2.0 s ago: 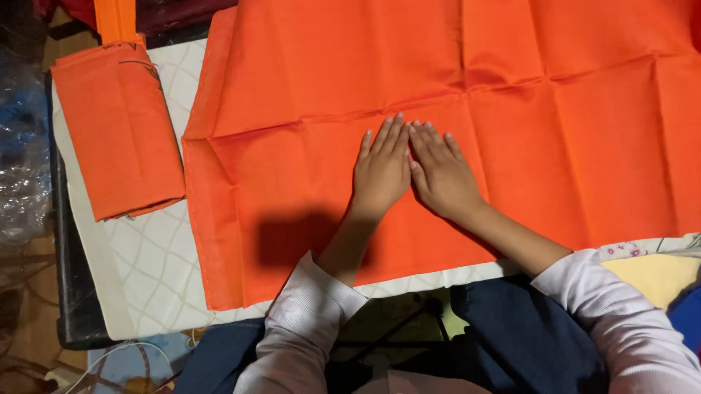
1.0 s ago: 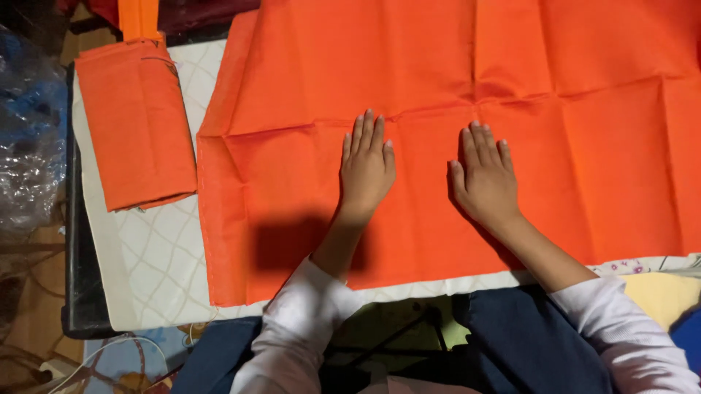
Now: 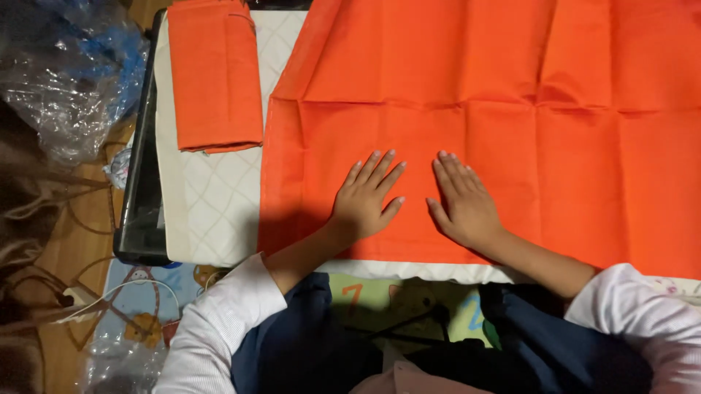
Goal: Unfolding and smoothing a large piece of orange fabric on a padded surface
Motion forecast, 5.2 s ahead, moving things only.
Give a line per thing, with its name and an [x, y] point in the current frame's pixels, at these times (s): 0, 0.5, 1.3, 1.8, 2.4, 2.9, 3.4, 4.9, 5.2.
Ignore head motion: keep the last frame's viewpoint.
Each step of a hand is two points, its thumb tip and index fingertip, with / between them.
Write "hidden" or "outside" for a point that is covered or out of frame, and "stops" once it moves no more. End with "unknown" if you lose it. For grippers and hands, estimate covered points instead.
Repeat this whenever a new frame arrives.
left hand: [402, 200]/[403, 163] [373, 187]/[370, 152] [351, 143]/[329, 110] [299, 135]/[285, 110] [329, 164]/[320, 133] [290, 171]/[278, 143] [330, 212]/[324, 176] [339, 160]/[338, 146] [341, 146]/[322, 108]
right hand: [428, 201]/[435, 160] [444, 201]/[456, 161] [380, 148]/[383, 111] [381, 151]/[383, 114] [347, 177]/[340, 141] [388, 160]/[389, 122] [356, 227]/[346, 186] [368, 166]/[362, 136] [355, 150]/[349, 115]

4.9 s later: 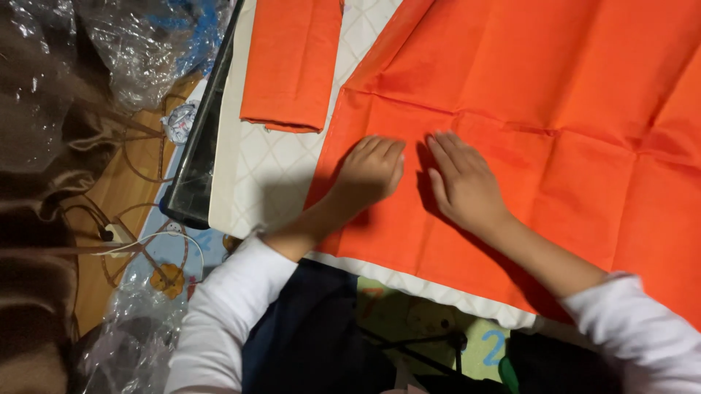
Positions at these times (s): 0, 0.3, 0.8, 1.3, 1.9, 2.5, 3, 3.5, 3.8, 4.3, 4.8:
large orange fabric sheet: [556, 140] [556, 140] [556, 140] [556, 140] [556, 140] [556, 140] [556, 140] [556, 140] [556, 140] [642, 154] [644, 155]
left hand: [400, 160]/[402, 145] [404, 146]/[393, 104] [406, 151]/[362, 96] [454, 154]/[460, 117] [492, 166]/[495, 133] [527, 170]/[537, 133] [575, 178]/[599, 145] [607, 192]/[629, 157] [602, 192]/[623, 157] [691, 203]/outside [680, 215]/[693, 170]
right hand: [431, 172]/[431, 140] [418, 153]/[420, 117] [486, 153]/[500, 116] [482, 163]/[491, 126] [564, 162]/[583, 130] [583, 170]/[600, 139] [622, 176]/[641, 144] [678, 186]/outside [696, 190]/outside [659, 200]/[677, 169] outside

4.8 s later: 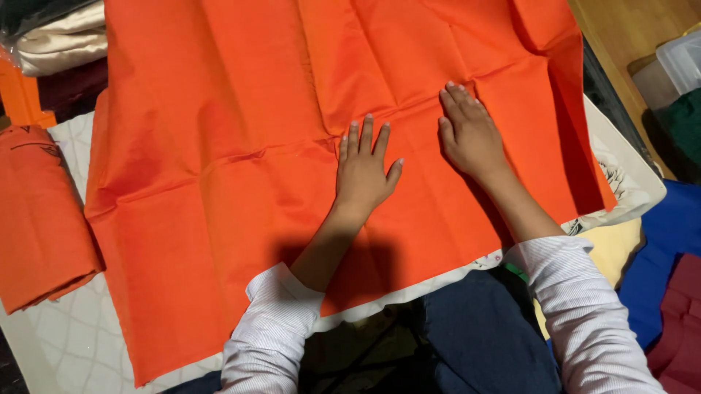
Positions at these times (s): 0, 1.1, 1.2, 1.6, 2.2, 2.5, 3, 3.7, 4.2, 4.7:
large orange fabric sheet: [334, 142] [330, 140] [329, 140] [322, 141] [322, 141] [323, 138] [352, 146] [333, 168] [328, 179] [299, 205]
left hand: [401, 159]/[386, 124] [426, 139]/[417, 106] [429, 138]/[416, 108] [452, 138]/[440, 101] [449, 138]/[437, 102] [436, 159]/[434, 129] [320, 278]/[313, 228] [270, 283]/[275, 243] [201, 304]/[210, 267] [183, 372]/[194, 345]
right hand: [441, 120]/[442, 90] [501, 101]/[504, 74] [507, 99]/[514, 75] [463, 114]/[459, 87] [531, 68]/[543, 44] [447, 127]/[445, 94] [349, 220]/[340, 188] [306, 309]/[270, 249] [342, 241]/[308, 227] [348, 282]/[333, 267]

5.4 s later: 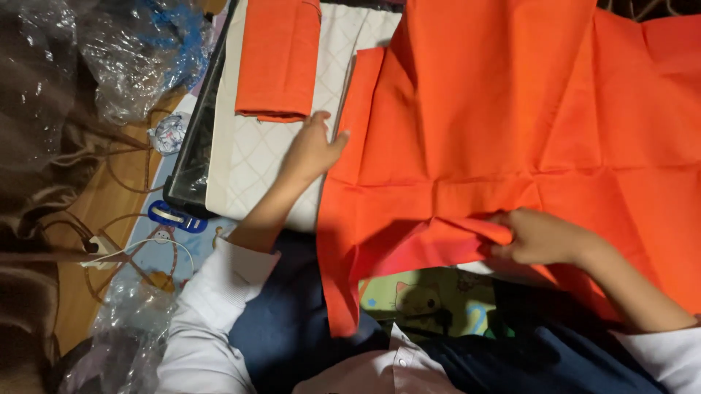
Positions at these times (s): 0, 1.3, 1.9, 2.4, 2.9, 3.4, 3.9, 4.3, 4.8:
large orange fabric sheet: [520, 170] [516, 185] [501, 180] [506, 189] [499, 179] [494, 181] [486, 175] [484, 173] [480, 173]
left hand: [347, 133]/[329, 123] [365, 73]/[355, 101] [348, 75]/[356, 63] [336, 51]/[340, 63] [362, 44]/[335, 27] [329, 85]/[319, 72] [393, 172]/[390, 134] [378, 162]/[363, 127] [380, 168]/[364, 130]
right hand: [498, 254]/[500, 246] [418, 76]/[420, 56] [493, 45]/[483, 25] [468, 108]/[474, 102] [467, 83]/[476, 50] [412, 107]/[418, 97] [400, 131]/[393, 106] [384, 127]/[389, 96] [346, 107]/[329, 91]

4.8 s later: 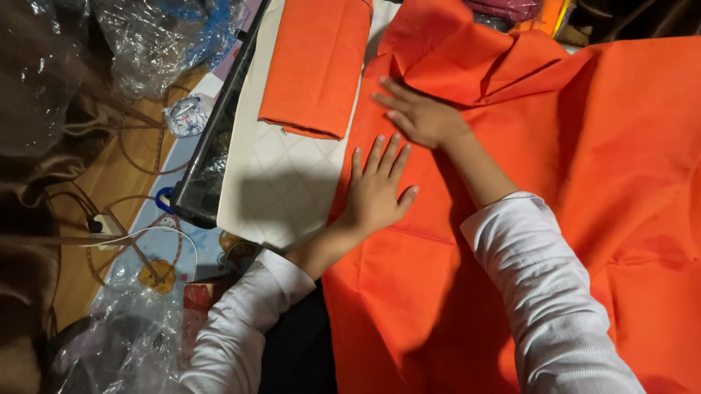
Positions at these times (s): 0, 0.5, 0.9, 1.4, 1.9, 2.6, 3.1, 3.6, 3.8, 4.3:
large orange fabric sheet: [524, 217] [523, 217] [532, 230] [546, 220] [552, 228] [567, 236] [559, 236] [566, 232] [555, 235] [530, 234]
left hand: [415, 188]/[406, 145] [411, 182]/[401, 153] [408, 188]/[416, 152] [418, 178]/[424, 143] [458, 208]/[471, 165] [512, 88]/[525, 69] [493, 88]/[479, 82] [495, 99]/[492, 60] [454, 179]/[457, 143] [409, 195]/[413, 155]
right hand: [391, 116]/[375, 95] [412, 113]/[413, 77] [432, 168]/[433, 134] [481, 188]/[488, 147] [485, 200]/[494, 163] [499, 186]/[512, 155] [496, 189]/[507, 161] [493, 188]/[498, 159] [479, 177]/[483, 147] [468, 170]/[471, 138]

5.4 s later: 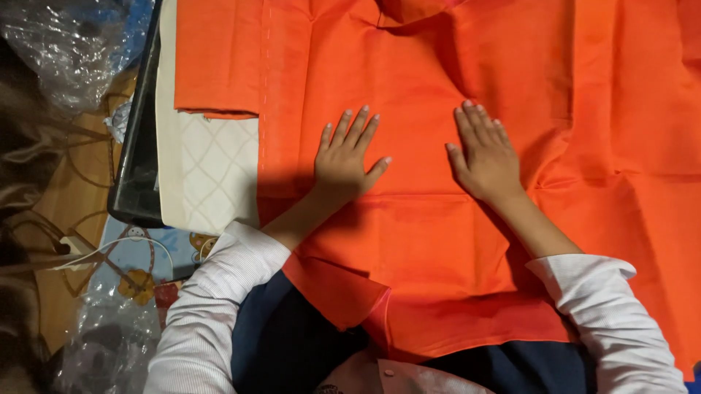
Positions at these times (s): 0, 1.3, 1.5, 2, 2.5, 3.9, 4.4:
left hand: [388, 157]/[378, 115] [363, 97]/[350, 82] [377, 110]/[362, 54] [341, 88]/[323, 56] [385, 162]/[386, 124] [322, 162]/[300, 134] [301, 172]/[292, 164]
right hand: [449, 145]/[458, 109] [391, 89]/[398, 69] [369, 85]/[364, 47] [407, 78]/[419, 41] [427, 156]/[426, 120] [389, 213]/[380, 184] [390, 209]/[381, 176]

